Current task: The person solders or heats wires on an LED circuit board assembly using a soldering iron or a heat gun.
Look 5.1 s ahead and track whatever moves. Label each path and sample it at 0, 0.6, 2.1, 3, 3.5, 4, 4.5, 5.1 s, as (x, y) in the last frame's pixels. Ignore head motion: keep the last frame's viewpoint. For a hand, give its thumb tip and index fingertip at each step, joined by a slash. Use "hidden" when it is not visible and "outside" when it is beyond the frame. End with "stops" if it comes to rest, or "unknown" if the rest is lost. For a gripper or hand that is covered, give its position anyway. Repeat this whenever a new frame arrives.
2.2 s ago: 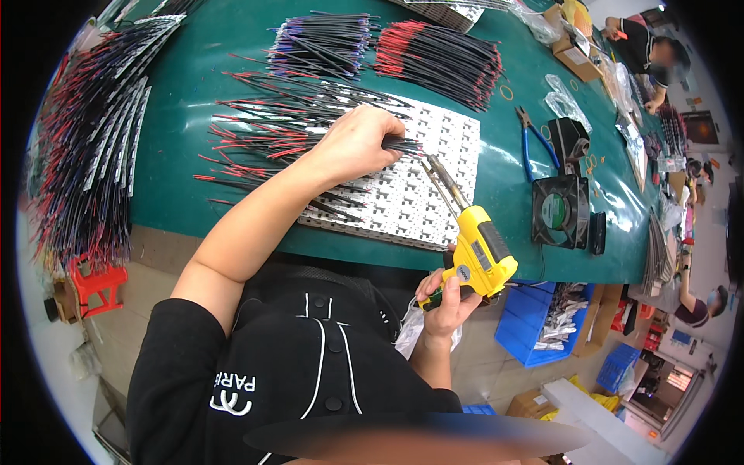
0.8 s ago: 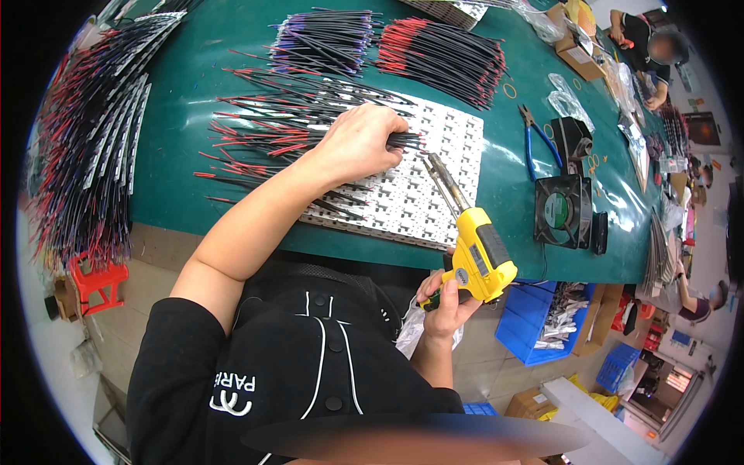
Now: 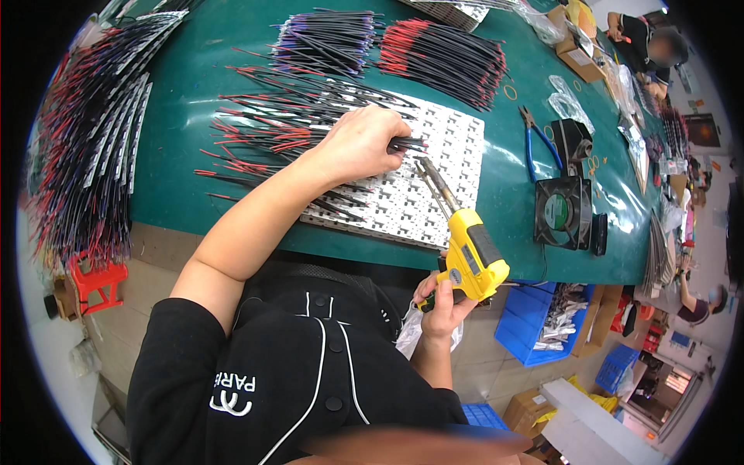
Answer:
yellow soldering gun: (470, 250) (484, 253) (497, 263) (489, 261) (488, 262) (481, 262) (469, 252) (475, 256)
handful of black wires with red tips: (395, 143) (353, 80) (389, 147) (389, 146) (387, 133) (392, 146) stops
left hand: (397, 152)/(396, 138) (362, 78)/(361, 74) (409, 155)/(403, 138) (412, 157)/(410, 141) (409, 149)/(406, 141) (399, 159)/(396, 145) stops
right hand: (441, 280)/(452, 258) (450, 284)/(468, 257) (468, 289)/(473, 259) (458, 288)/(470, 258) (457, 290)/(470, 261) (455, 289)/(461, 262) (444, 281)/(447, 267) (441, 287)/(458, 260)

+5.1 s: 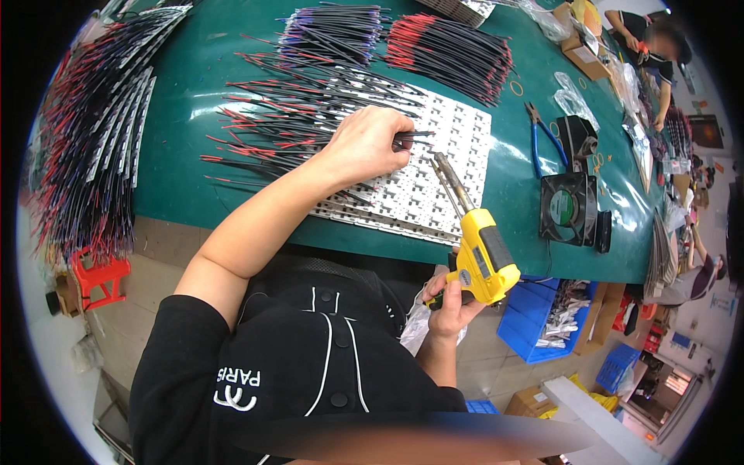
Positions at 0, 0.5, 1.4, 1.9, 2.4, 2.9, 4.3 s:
yellow soldering gun: (481, 250) (476, 250) (487, 257) (487, 261) (486, 263) (480, 261) (467, 260)
handful of black wires with red tips: (399, 139) (397, 139) (383, 81) (394, 159) (393, 152) (395, 159) (400, 154)
left hand: (403, 153)/(399, 142) (401, 153)/(400, 142) (390, 90)/(394, 79) (404, 167)/(407, 157) (403, 160)/(406, 151) (399, 167)/(399, 155) (400, 165)/(396, 154)
right hand: (447, 280)/(465, 253) (448, 280)/(454, 264) (460, 284)/(466, 262) (458, 289)/(467, 264) (458, 291)/(466, 265) (452, 291)/(460, 266) (440, 291)/(451, 267)

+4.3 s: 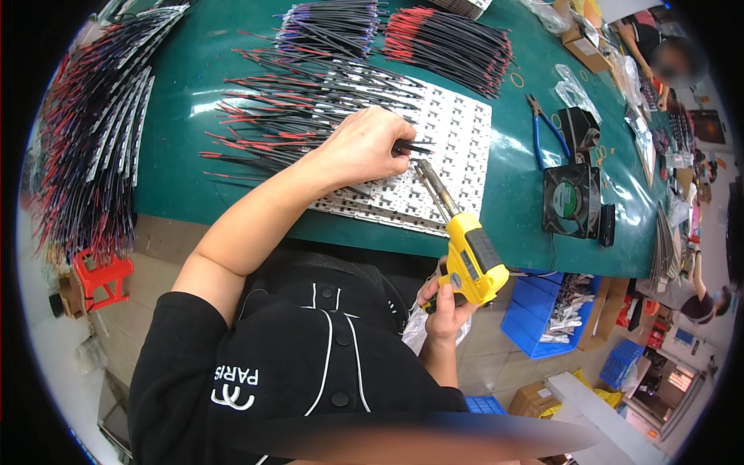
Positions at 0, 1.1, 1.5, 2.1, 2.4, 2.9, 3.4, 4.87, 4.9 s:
yellow soldering gun: (470, 253) (470, 260) (485, 262) (486, 270) (478, 270) (471, 268) (472, 268) (479, 270) (480, 272)
handful of black wires with red tips: (400, 146) (401, 151) (399, 148) (388, 167) (389, 160) stops
left hand: (401, 157)/(396, 146) (400, 160)/(400, 149) (404, 156)/(402, 145) (393, 172)/(392, 161) stops
right hand: (442, 284)/(453, 260) (439, 292)/(459, 262) (459, 290)/(471, 259) (460, 297)/(472, 269) (450, 299)/(466, 265) (440, 299)/(452, 274) (441, 298)/(454, 273) (446, 301)/(456, 272) (447, 301)/(457, 272)

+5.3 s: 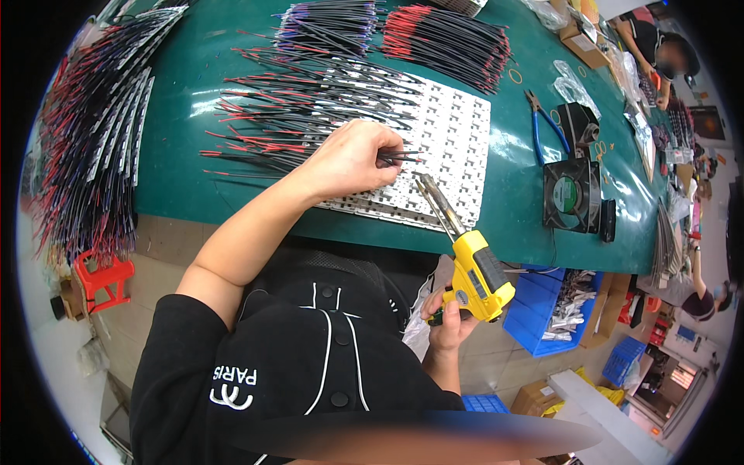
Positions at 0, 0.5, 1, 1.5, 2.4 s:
handful of black wires with red tips: (386, 156) (390, 155) (383, 146) (381, 167) (380, 176)
left hand: (393, 169)/(390, 158) (392, 170)/(389, 159) (398, 157)/(397, 150) (399, 168)/(408, 156) (395, 182)/(393, 174)

